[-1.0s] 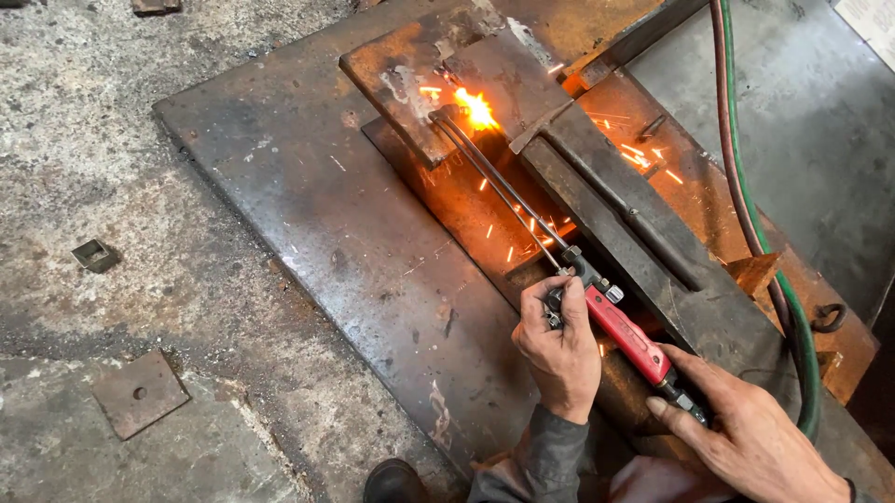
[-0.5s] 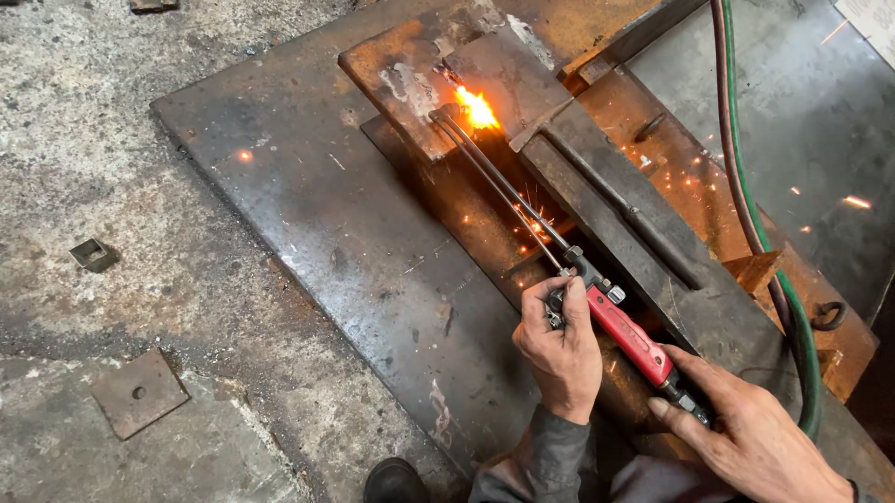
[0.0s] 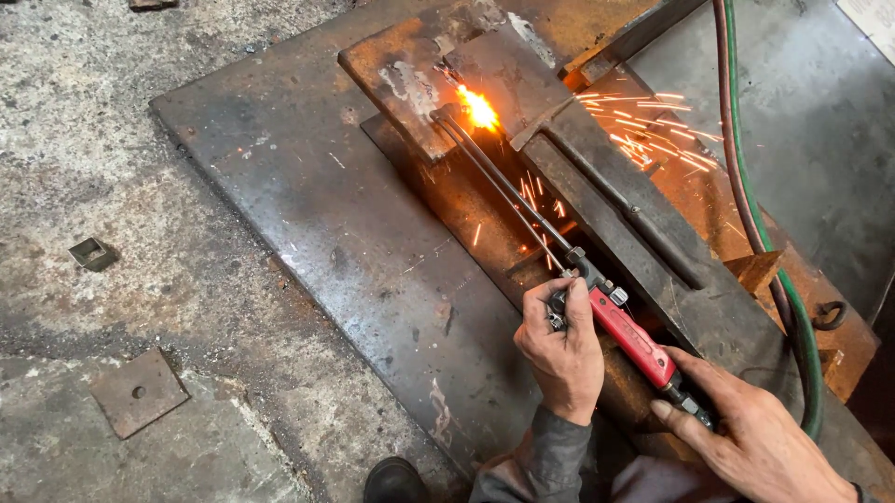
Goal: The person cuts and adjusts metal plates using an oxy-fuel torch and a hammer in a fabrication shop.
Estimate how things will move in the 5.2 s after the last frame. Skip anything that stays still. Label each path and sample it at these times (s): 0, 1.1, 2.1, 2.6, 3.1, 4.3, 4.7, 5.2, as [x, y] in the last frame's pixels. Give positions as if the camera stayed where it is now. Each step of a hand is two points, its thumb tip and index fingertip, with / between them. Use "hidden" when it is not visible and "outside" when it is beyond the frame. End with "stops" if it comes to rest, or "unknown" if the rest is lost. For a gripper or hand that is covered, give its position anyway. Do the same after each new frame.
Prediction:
oxy-fuel cutting torch with red handle: [590, 279] [592, 280] [593, 282] [594, 282] [597, 282] [593, 270] [680, 268] hidden
left hand: [578, 284]/[571, 282] [580, 286]/[574, 286] [583, 286]/[577, 287] [583, 287]/[578, 287] [586, 287]/[580, 287] [586, 291]/[573, 256] [621, 300]/[584, 249] [668, 309]/[701, 329]
right hand: [658, 411]/[669, 351] [664, 415]/[676, 355] [668, 419]/[678, 356] [669, 417]/[683, 355] [672, 418]/[686, 357] [651, 394]/[665, 326] [712, 364]/[733, 322] unknown

